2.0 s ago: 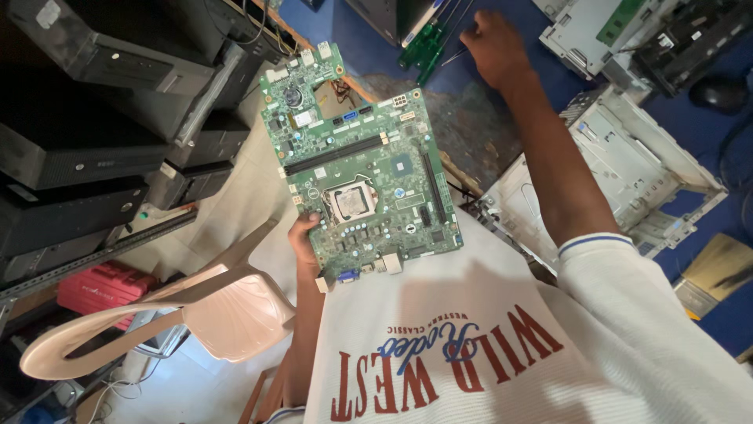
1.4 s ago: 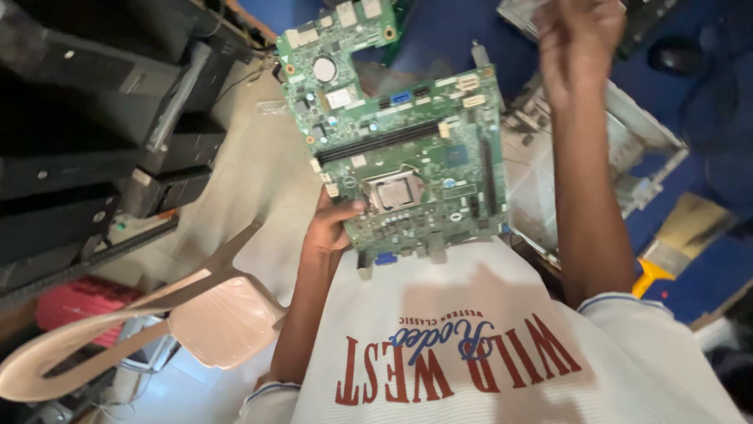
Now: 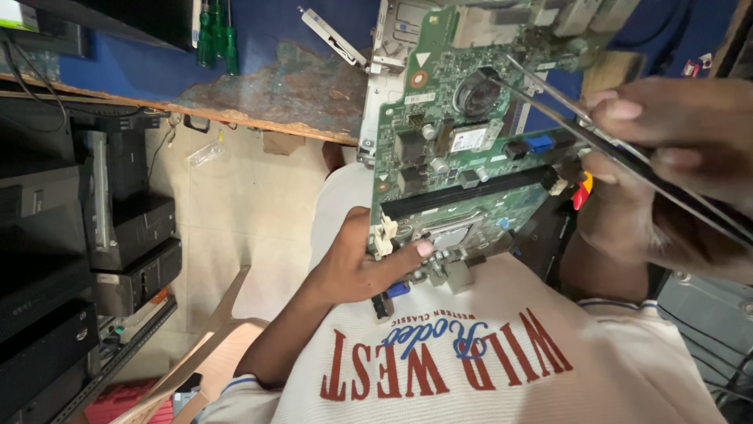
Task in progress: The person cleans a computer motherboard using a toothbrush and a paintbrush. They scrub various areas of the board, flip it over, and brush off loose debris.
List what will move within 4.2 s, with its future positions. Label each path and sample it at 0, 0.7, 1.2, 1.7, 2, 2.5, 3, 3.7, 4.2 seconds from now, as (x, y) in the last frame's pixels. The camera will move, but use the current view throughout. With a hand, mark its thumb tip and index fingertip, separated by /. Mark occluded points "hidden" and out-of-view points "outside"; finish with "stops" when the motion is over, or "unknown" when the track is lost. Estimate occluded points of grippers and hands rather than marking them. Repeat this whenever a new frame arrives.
green computer motherboard: (471, 165) (490, 178) (491, 182) (476, 178) (486, 176) (459, 156) (497, 180) (518, 173) (515, 174)
metal tweezers: (629, 159) (644, 201) (648, 211) (629, 205) (656, 217) (678, 187) (692, 221) (635, 270) (644, 266)
left hand: (426, 250)/(432, 227) (430, 267)/(433, 247) (428, 270)/(438, 248) (422, 270)/(432, 251) (427, 260)/(432, 244) (420, 232)/(419, 222) (422, 256)/(411, 253) (433, 240)/(440, 199) (433, 238)/(441, 197)
right hand: (606, 132)/(644, 116) (605, 150)/(587, 123) (582, 137)/(577, 135) (548, 141)/(552, 131) (591, 163)/(593, 143) (611, 174)/(611, 161) (669, 232)/(644, 204) (630, 254)/(609, 237) (622, 245)/(602, 238)

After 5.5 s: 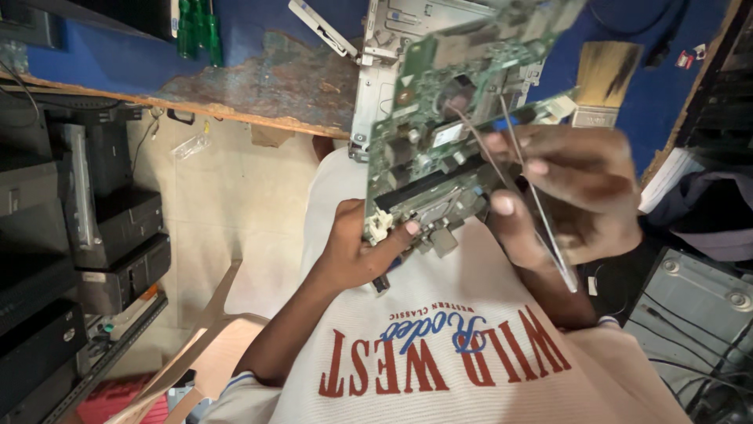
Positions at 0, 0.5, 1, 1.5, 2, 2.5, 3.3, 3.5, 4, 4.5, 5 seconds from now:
metal tweezers: (529, 194) (586, 199) (588, 184) (592, 182) (598, 188) (619, 181) (584, 201) (583, 197) (609, 175) (610, 174) (605, 133)
right hand: (503, 194)/(533, 170) (541, 200)/(557, 169) (561, 183)/(559, 150) (567, 176)/(570, 149) (574, 180)/(575, 147) (624, 197)/(596, 157) (556, 201)/(564, 154) (578, 196)/(568, 154) (595, 147)/(569, 133) (585, 158)/(576, 120) (541, 155)/(509, 102)

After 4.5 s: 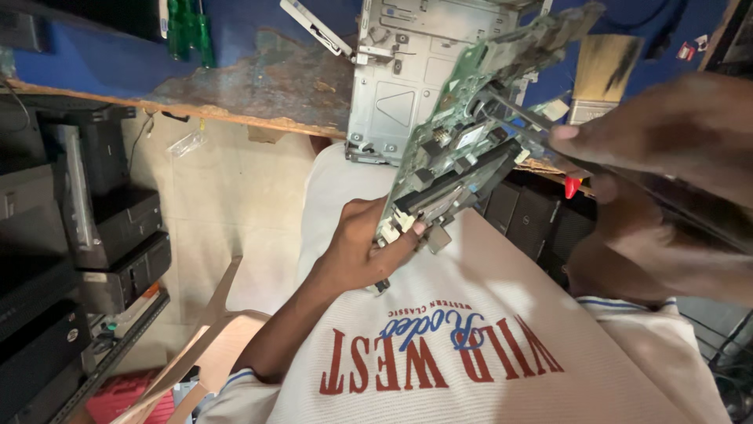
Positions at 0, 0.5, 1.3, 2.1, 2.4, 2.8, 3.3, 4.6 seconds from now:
green computer motherboard: (468, 147) (458, 143) (429, 129) (487, 141) (495, 172) (490, 178) (487, 175) (506, 158)
metal tweezers: (624, 174) (620, 132) (597, 107) (677, 137) (718, 157) (644, 201) (555, 254) (574, 213)
left hand: (421, 228)/(425, 207) (417, 225)/(419, 215) (399, 198)/(398, 174) (410, 181)/(401, 93) (438, 205)/(429, 169) (434, 223)/(424, 193) (446, 228)/(431, 188) (421, 215)/(446, 157)
right hand: (596, 158)/(588, 119) (552, 155)/(519, 100) (616, 108)/(601, 70) (639, 116)/(660, 77) (687, 164)/(700, 132) outside (567, 264)/(561, 244) (591, 234)/(593, 204)

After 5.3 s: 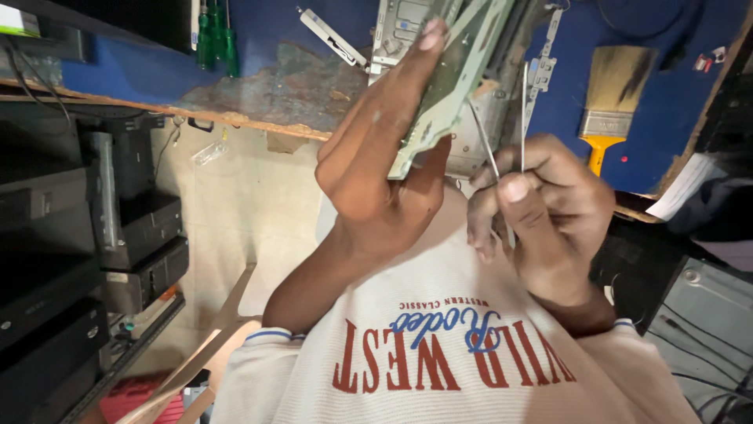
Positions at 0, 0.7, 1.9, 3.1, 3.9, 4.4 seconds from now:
green computer motherboard: (459, 71) (474, 76) (418, 51) (514, 154) (471, 166) (505, 161)
metal tweezers: (504, 159) (494, 166) (423, 162) (564, 209) (528, 319) (581, 229)
left hand: (435, 118)/(423, 49) (466, 102)/(425, 16) (454, 149)/(430, 118) (425, 190)/(403, 158) (382, 179)/(377, 97) (423, 191)/(418, 155)
right hand: (519, 181)/(494, 181) (501, 175)/(471, 182) (429, 207)/(392, 212) (568, 196)/(595, 181) (567, 354)/(573, 322) (605, 290)/(598, 254)

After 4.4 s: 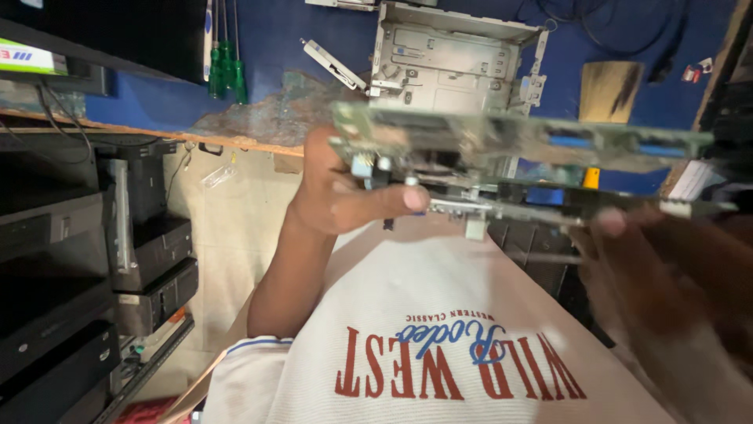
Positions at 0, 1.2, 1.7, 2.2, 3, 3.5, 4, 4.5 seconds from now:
green computer motherboard: (500, 171) (483, 145) (464, 142) (458, 133) (456, 130) (452, 126) stops
metal tweezers: (576, 236) (576, 119) (522, 51) (507, 43) (495, 59) (485, 58) (485, 50) (484, 51)
left hand: (423, 200)/(417, 167) (432, 169)/(435, 139) (440, 112)/(444, 92) (438, 106)/(441, 92) (442, 97)/(444, 87) (435, 99)/(437, 87) stops
right hand: (602, 295)/(594, 260) (592, 137)/(621, 105) (508, 61)/(515, 48) (497, 49)/(496, 59) (492, 64)/(508, 83) (503, 64)/(516, 56) (498, 62)/(512, 56) (494, 64)/(505, 65)

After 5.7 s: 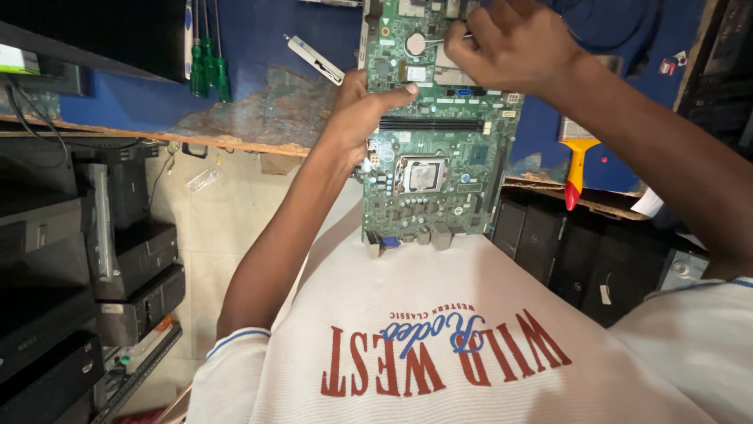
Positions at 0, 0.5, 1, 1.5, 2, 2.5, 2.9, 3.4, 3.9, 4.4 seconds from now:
green computer motherboard: (433, 124) (434, 123) (432, 122) (432, 123) (436, 125) (438, 125) (433, 121) (430, 122) (403, 35) (386, 35)
metal tweezers: (453, 39) (452, 45) (450, 48) (450, 49) (464, 43) (463, 48) (448, 45) (441, 37) (443, 98) (433, 108)
left hand: (416, 93)/(417, 83) (419, 92)/(416, 83) (416, 89)/(416, 78) (417, 91)/(415, 78) (420, 96)/(419, 84) (422, 95)/(422, 83) (415, 92)/(417, 85) (414, 91)/(416, 82) (401, 74)/(388, 47) (398, 44)/outside
right hand: (477, 35)/(474, 30) (481, 59)/(474, 42) (469, 61)/(462, 51) (457, 59)/(457, 55) (470, 61)/(483, 43) (470, 58)/(478, 49) (464, 49)/(469, 42) (468, 45)/(475, 43) (434, 107)/(438, 104) (436, 92)/(419, 119)

